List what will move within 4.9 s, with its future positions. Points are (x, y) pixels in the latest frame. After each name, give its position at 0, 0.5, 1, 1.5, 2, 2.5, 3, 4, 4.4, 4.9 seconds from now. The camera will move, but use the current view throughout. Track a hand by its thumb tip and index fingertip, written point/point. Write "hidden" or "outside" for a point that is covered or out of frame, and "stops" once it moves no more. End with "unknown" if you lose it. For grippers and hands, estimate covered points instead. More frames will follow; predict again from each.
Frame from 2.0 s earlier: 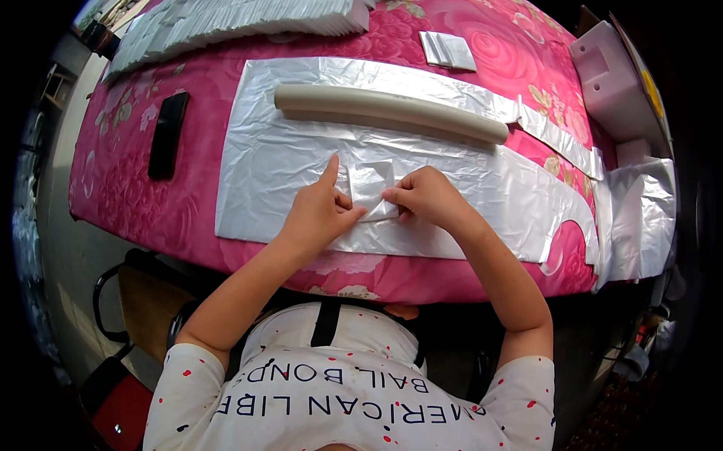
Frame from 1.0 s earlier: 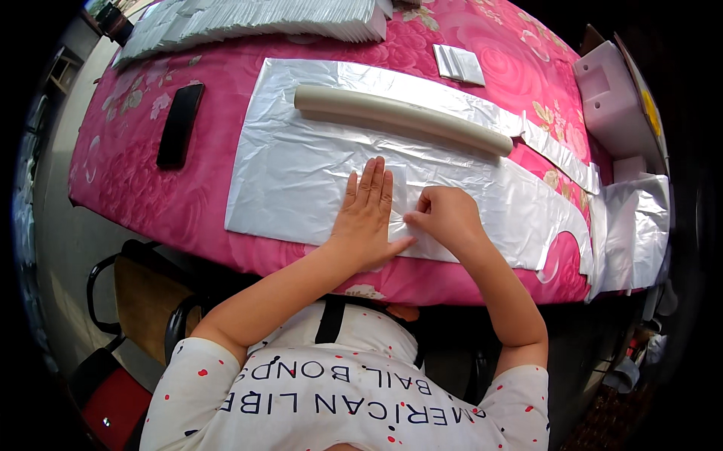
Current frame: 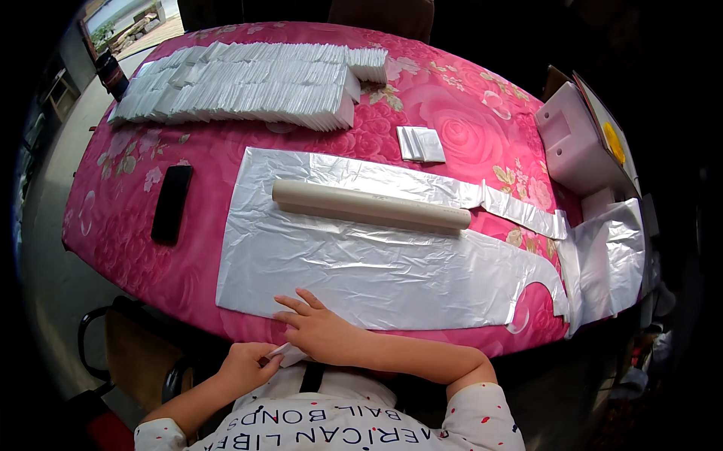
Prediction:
off-white plastic tube: (372, 206) (372, 206) (375, 222) (420, 280) (437, 287) (442, 288) (433, 288) (439, 292) stops
small folded white plastic bag: (289, 354) (438, 147) stops
translucent white plastic bag: (367, 246) (367, 246) (367, 246) (367, 246) (386, 251) (382, 250) (359, 249) (378, 236) (383, 232) (382, 230)
left hand: (279, 360)/(282, 355) (292, 351)/(300, 342) (333, 343)/(345, 322) (424, 343)/(434, 300) (447, 343)/(452, 305) (444, 291)/(443, 287) (272, 261)/(269, 262) (418, 301)/(423, 266) stops
right hand: (298, 344)/(296, 338) (444, 148)/(447, 146) (433, 261)/(436, 243) (509, 286)/(514, 269) (555, 289)/(555, 287) (441, 302)/(442, 296) (416, 365)/(439, 351) (446, 234)/(436, 239) (511, 184)/(502, 173) (477, 147)/(455, 123)

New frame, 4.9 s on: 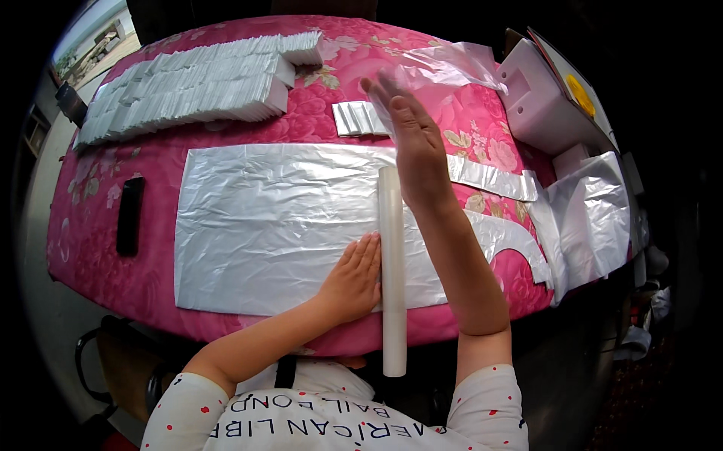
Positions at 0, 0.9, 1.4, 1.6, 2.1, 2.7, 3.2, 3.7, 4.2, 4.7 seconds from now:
off-white plastic tube: (393, 271) (393, 271) (342, 273) (274, 276) (210, 272) (208, 284) (232, 309) (232, 337) stops
translucent white plastic bag: (334, 212) (330, 201) (321, 200) (299, 210) (248, 198) (269, 197) (276, 254) (260, 315) (258, 319) (268, 305)
left hand: (379, 282)/(380, 246) (357, 166)/(378, 182) (259, 192)/(294, 207) (183, 236)/(219, 244) (212, 338)/(191, 311) (200, 382)/(232, 346) (228, 356)/(234, 327) (212, 360)/(249, 369) stops
right hand: (398, 105)/(377, 86) (411, 267)/(411, 236) (312, 302)/(297, 262) (249, 322)/(226, 289) (192, 257)/(182, 229) (205, 195)/(218, 188) (219, 265)/(239, 249) (313, 209)/(313, 204) (293, 226)/(286, 216) (283, 226)/(288, 232)

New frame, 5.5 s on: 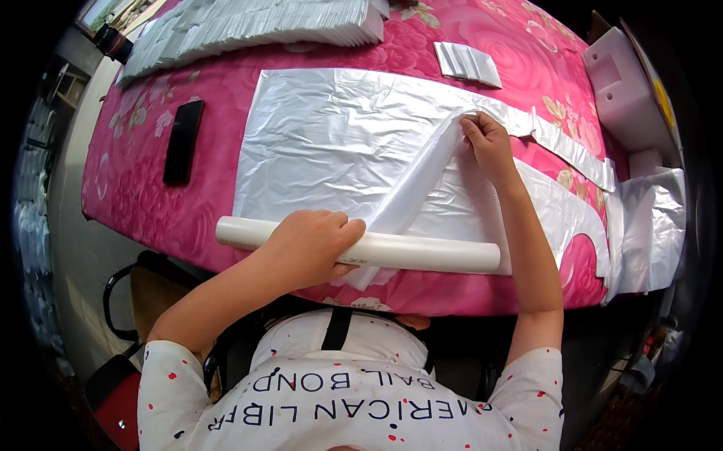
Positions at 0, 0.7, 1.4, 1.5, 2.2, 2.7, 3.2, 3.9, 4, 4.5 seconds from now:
off-white plastic tube: (361, 247) (383, 216) (483, 156) (450, 208) (412, 114) stops
translucent white plastic bag: (413, 189) (400, 179) (392, 197) (389, 206) (387, 206) (384, 220) (389, 181) (389, 176) (390, 180) (383, 223)
left hand: (352, 267)/(353, 236) (375, 319)/(390, 266) (365, 318)/(395, 273) (366, 307)/(395, 274) (365, 307)/(389, 288) (358, 290)/(382, 243) (379, 240)/(373, 184) (377, 225)/(386, 188) (374, 218)/(386, 188) (352, 263)/(377, 237)
right hand: (463, 120)/(458, 125) (442, 135)/(445, 119) (505, 206)/(510, 175) (478, 235)/(476, 204) (434, 139)/(417, 111) (406, 261)/(387, 241) (403, 203)/(404, 217) (408, 204)/(395, 181) (414, 199)/(396, 180) (405, 248)/(390, 235)

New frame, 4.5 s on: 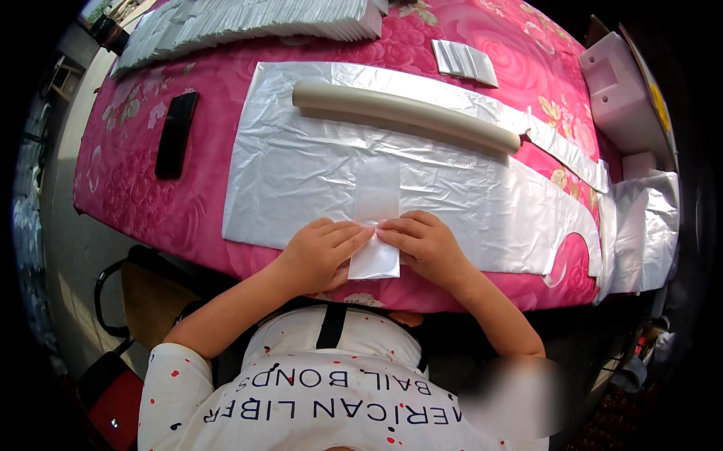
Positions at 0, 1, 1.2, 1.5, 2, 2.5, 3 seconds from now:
translucent white plastic bag: (376, 218) (382, 196) (379, 196) (373, 195) (270, 296) (453, 78) (490, 69)
left hand: (345, 258)/(370, 232) (391, 230)/(378, 166) (394, 231)/(377, 164) (336, 257)/(334, 219) (272, 296)/(276, 287) (302, 278)/(302, 255) (317, 273)/(323, 247)
right hand: (398, 243)/(383, 230) (391, 202)/(401, 214) (396, 216)/(410, 214) (380, 203)/(387, 174) (255, 307)/(247, 263) (471, 87)/(468, 88) (467, 109)/(475, 92)

